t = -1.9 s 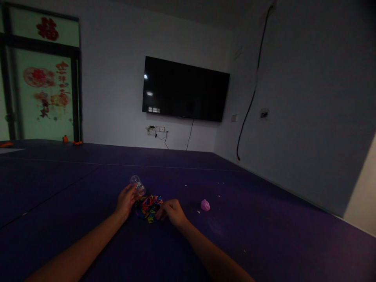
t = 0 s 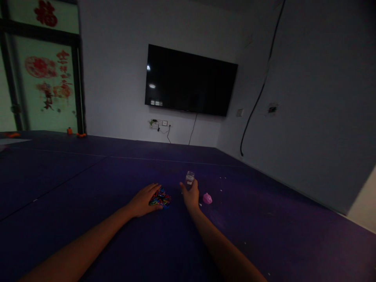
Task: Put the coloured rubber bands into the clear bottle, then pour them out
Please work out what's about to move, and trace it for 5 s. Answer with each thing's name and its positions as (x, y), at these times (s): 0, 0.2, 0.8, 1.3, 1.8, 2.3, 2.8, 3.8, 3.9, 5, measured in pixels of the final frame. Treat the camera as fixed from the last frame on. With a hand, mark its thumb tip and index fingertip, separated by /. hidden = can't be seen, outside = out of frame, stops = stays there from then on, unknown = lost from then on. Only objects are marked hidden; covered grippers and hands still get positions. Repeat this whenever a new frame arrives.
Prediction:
left hand: (162, 208)/(162, 187) (162, 208)/(161, 187) (156, 194)/(156, 178) (139, 211)/(139, 215) (143, 221)/(147, 212) (142, 222)/(145, 214) (142, 223)/(146, 215) (141, 223)/(145, 213) (141, 223)/(145, 213) (137, 216)/(145, 213)
right hand: (182, 183)/(188, 179) (181, 184)/(188, 178) (183, 184)/(194, 174) (173, 212)/(161, 209) (168, 219)/(160, 210) (171, 214)/(164, 206) (153, 254)/(146, 254) (156, 261)/(143, 255) (160, 246)/(149, 239) (160, 239)/(152, 242)

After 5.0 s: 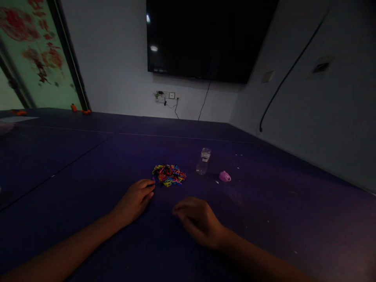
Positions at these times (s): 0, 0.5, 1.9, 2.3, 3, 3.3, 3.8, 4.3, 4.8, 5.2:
left hand: (153, 192)/(160, 189) (153, 191)/(159, 191) (154, 195)/(159, 190) (155, 196)/(156, 186) (159, 201)/(164, 189) (160, 202)/(164, 189) (160, 202)/(161, 186) (159, 202)/(165, 188) (158, 200)/(162, 186) (156, 197)/(158, 182)
right hand: (180, 217)/(171, 219) (172, 237)/(167, 242) (180, 202)/(176, 189) (182, 201)/(177, 190) (182, 201)/(177, 191) (182, 201)/(177, 190) (182, 201)/(177, 191) (182, 201)/(177, 191) (183, 199)/(177, 192) (185, 196)/(178, 191)

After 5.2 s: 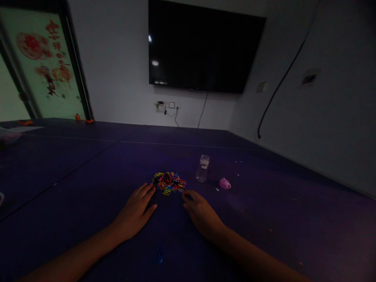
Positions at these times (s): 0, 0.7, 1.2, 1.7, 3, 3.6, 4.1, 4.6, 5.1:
left hand: (156, 206)/(158, 190) (159, 209)/(162, 192) (160, 207)/(161, 191) (155, 198)/(160, 203) (163, 217)/(165, 217) (165, 205)/(172, 197) (161, 203)/(167, 195) (157, 198)/(160, 188) (163, 207)/(170, 197)
right hand: (185, 205)/(178, 200) (185, 205)/(180, 197) (185, 204)/(180, 198) (186, 203)/(181, 199) (178, 220)/(172, 228) (175, 200)/(170, 195) (180, 196)/(173, 192) (176, 203)/(168, 194) (176, 204)/(169, 194)

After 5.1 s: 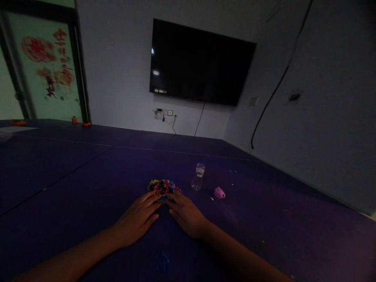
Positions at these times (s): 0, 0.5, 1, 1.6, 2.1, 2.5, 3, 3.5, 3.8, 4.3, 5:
left hand: (157, 216)/(165, 205) (155, 213)/(161, 203) (154, 211)/(161, 202) (156, 215)/(162, 203) (156, 215)/(161, 203) (156, 213)/(162, 201) (155, 212)/(161, 200) (153, 211)/(160, 201) (152, 211)/(160, 199) (154, 212)/(161, 197) (156, 216)/(164, 205)
right hand: (170, 213)/(163, 203) (173, 209)/(166, 199) (183, 193)/(175, 198) (167, 251)/(163, 262) (169, 228)/(164, 234) (174, 213)/(166, 210) (175, 213)/(168, 208) (175, 211)/(168, 209) (175, 211)/(168, 208) (169, 210)/(162, 206) (172, 207)/(165, 200)

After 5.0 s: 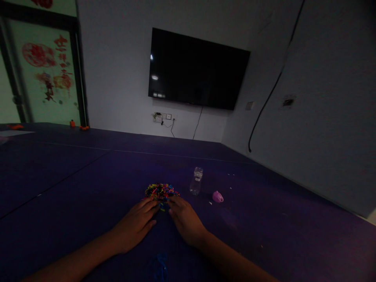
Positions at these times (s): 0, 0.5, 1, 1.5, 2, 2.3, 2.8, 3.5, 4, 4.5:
left hand: (154, 222)/(162, 210) (154, 222)/(161, 209) (153, 220)/(162, 209) (153, 219)/(162, 208) (153, 220)/(161, 211) (153, 219)/(160, 206) (153, 221)/(162, 208) (153, 225)/(163, 213) (153, 225)/(165, 217) (153, 227)/(166, 218)
right hand: (170, 211)/(163, 205) (172, 208)/(165, 201) (169, 217)/(160, 210) (166, 219)/(159, 211) (168, 218)/(161, 211) (169, 217)/(162, 211) (171, 213)/(162, 208) (168, 219)/(160, 213) (168, 219)/(161, 216) (168, 217)/(163, 223)

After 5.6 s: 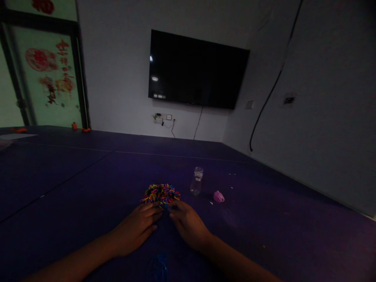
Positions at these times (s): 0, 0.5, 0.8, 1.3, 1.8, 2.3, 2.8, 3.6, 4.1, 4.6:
left hand: (155, 228)/(168, 216) (151, 223)/(157, 231) (154, 248)/(156, 262) (151, 227)/(161, 224) (146, 210)/(150, 213) (145, 212)/(151, 207) (147, 213)/(153, 207) (151, 229)/(166, 231) (157, 251)/(177, 250) (161, 210)/(167, 202)
right hand: (171, 216)/(165, 218) (167, 251)/(163, 263) (167, 257)/(166, 268) (160, 260)/(162, 263) (162, 239)/(162, 245) (178, 210)/(171, 207) (177, 212)/(170, 210) (176, 212)/(170, 210) (178, 209)/(171, 200) (170, 208)/(163, 203)

